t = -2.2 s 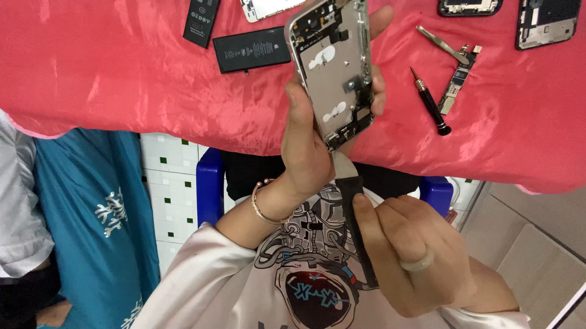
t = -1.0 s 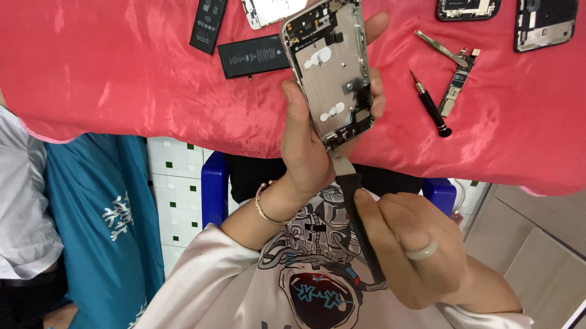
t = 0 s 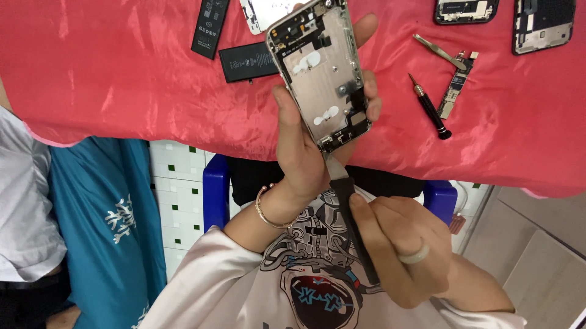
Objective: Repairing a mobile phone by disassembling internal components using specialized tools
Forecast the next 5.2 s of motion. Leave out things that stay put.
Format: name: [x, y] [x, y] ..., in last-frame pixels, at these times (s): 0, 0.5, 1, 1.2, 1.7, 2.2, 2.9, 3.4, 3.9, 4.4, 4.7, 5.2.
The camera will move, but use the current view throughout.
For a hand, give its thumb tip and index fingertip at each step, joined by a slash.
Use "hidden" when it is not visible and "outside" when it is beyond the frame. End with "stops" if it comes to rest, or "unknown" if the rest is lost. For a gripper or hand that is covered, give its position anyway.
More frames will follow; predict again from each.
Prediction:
open silver phone housing: [320, 73] [346, 81] [368, 90] [375, 95] [348, 84] [340, 83] [374, 98] [333, 83] [322, 85] [316, 86] [317, 86] [338, 88]
black-handled pry knife: [351, 213] [388, 219] [392, 220] [391, 217] [375, 215] [372, 215] [400, 208] [375, 213] [370, 219] [375, 222] [377, 221] [395, 225]
left hand: [273, 85]/[365, 30] [296, 83]/[381, 89] [312, 93]/[412, 64] [330, 97]/[407, 75] [300, 84]/[383, 101] [289, 83]/[376, 42] [331, 104]/[383, 39] [288, 90]/[368, 45] [277, 98]/[357, 44] [273, 109]/[350, 41] [273, 108]/[352, 41] [287, 82]/[386, 56]
right hand: [368, 229]/[360, 201] [404, 213]/[390, 195] [414, 225]/[389, 196] [415, 234]/[381, 196] [391, 218]/[365, 196] [392, 222]/[365, 195] [405, 213]/[375, 192] [394, 218]/[363, 191] [396, 235]/[378, 200] [394, 235]/[379, 200] [397, 233]/[374, 200] [408, 219]/[391, 197]

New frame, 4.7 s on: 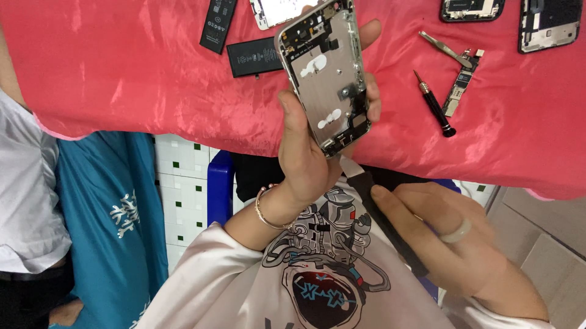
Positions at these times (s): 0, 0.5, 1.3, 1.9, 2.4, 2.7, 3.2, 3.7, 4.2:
open silver phone housing: [325, 76] [346, 79] [342, 64] [337, 29] [335, 6] [344, 10] [339, 51] [341, 57] [350, 61]
black-handled pry knife: [382, 214] [399, 215] [477, 188] [491, 85] [517, 96] [529, 135] [436, 177] [426, 182] [413, 193]
left hand: [282, 96]/[360, 33] [295, 72]/[394, 49] [294, 57]/[380, 36] [297, 20]/outside outside [285, 1]/outside [287, 41]/outside [295, 53]/[378, 16] [304, 46]/[390, 29]
right hand: [401, 226]/[379, 193] [413, 210]/[396, 187] [503, 168]/[516, 174] [469, 114]/[499, 77] [521, 119]/[522, 94] [520, 134]/[527, 121] [446, 175]/[440, 161] [437, 188]/[429, 153] [438, 197]/[429, 173]

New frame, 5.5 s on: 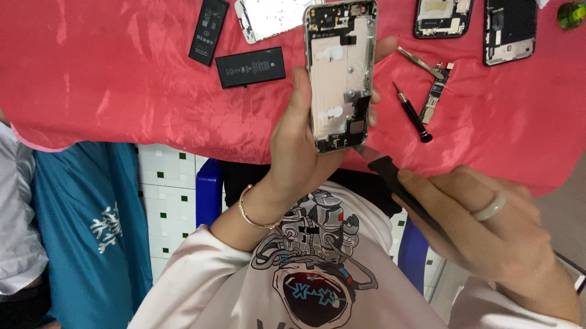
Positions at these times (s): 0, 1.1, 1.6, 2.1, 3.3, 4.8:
open silver phone housing: [340, 76] [360, 100] [357, 101] [355, 103] [368, 106] [369, 106]
black-handled pry knife: [403, 192] [435, 212] [433, 202] [446, 193] [445, 170] [422, 138]
left hand: [300, 65]/[378, 41] [316, 98]/[394, 78] [318, 107]/[387, 83] [311, 103]/[387, 73] [338, 81]/[404, 80] [356, 132]/[349, 90]
right hand: [405, 192]/[408, 173] [450, 215]/[439, 185] [419, 202]/[427, 180] [425, 195]/[434, 173] [425, 185]/[432, 152] [384, 154]/[404, 149]

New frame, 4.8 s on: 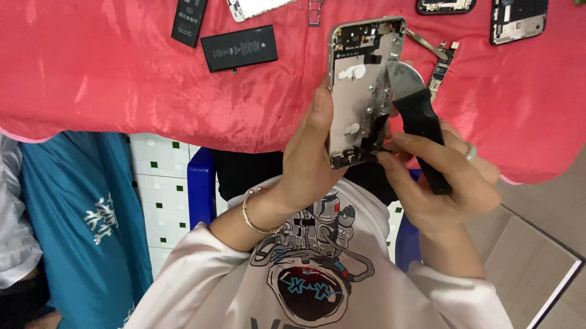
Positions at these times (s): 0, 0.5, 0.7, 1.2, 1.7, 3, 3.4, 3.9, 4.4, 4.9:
open silver phone housing: [363, 91] [379, 105] [378, 100] [363, 91] [323, 52] [330, 45] stops
black-handled pry knife: [419, 126] [448, 144] [427, 154] [466, 138] [457, 79] [437, 68] stops
black precision screwdriver: [422, 101] [422, 101] [422, 101] [422, 101] [422, 101] [330, 59] [315, 60] [310, 63] [304, 68] [296, 69]
left hand: [349, 120]/[341, 73] [335, 79]/[420, 104] [340, 81]/[404, 86] [321, 82]/[386, 55] [304, 68]/[299, 36] [314, 85]/[308, 61] [309, 80]/[305, 58] [305, 78]/[302, 58] [304, 80]/[301, 60] [306, 88]/[302, 62]
right hand: [378, 144]/[400, 139] [424, 170]/[427, 168] [400, 165]/[413, 174] [444, 162]/[435, 150] [461, 89]/[465, 72] [355, 103]/[350, 87] [349, 101]/[342, 84] [347, 99]/[344, 85] [341, 102]/[348, 97] [336, 111]/[339, 87]

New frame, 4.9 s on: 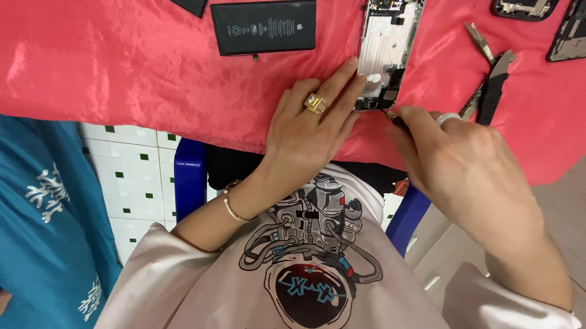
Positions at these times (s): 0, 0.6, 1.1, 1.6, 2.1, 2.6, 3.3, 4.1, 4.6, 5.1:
black precision screwdriver: [398, 122] [396, 123] [399, 124] [401, 121] [403, 121] [411, 127] [408, 131] [386, 120] [372, 117] [372, 120]
right hand: [395, 142]/[402, 112] [402, 136]/[397, 112] [407, 132]/[402, 110] [403, 133]/[402, 108] [397, 135]/[399, 107] [412, 130]/[406, 116] [403, 132]/[399, 117] [390, 132]/[392, 116] [407, 137]/[400, 148] [414, 144]/[400, 139]

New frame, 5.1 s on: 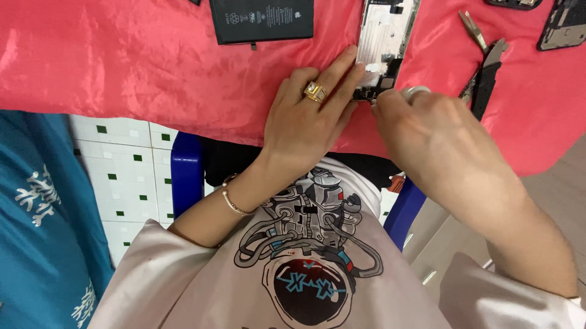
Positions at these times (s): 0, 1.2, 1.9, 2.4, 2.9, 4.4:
black precision screwdriver: [375, 103] hidden [391, 110] [398, 113] [411, 119] [511, 110]
left hand: [355, 90]/[360, 64] [360, 96]/[366, 68] [359, 98]/[367, 68] [359, 95]/[368, 67] [363, 95]/[369, 67] outside
right hand: [416, 127]/[401, 123] [426, 125]/[400, 111] [397, 118]/[401, 110] [416, 128]/[399, 102] [413, 123]/[398, 104] [491, 112]/[499, 100]

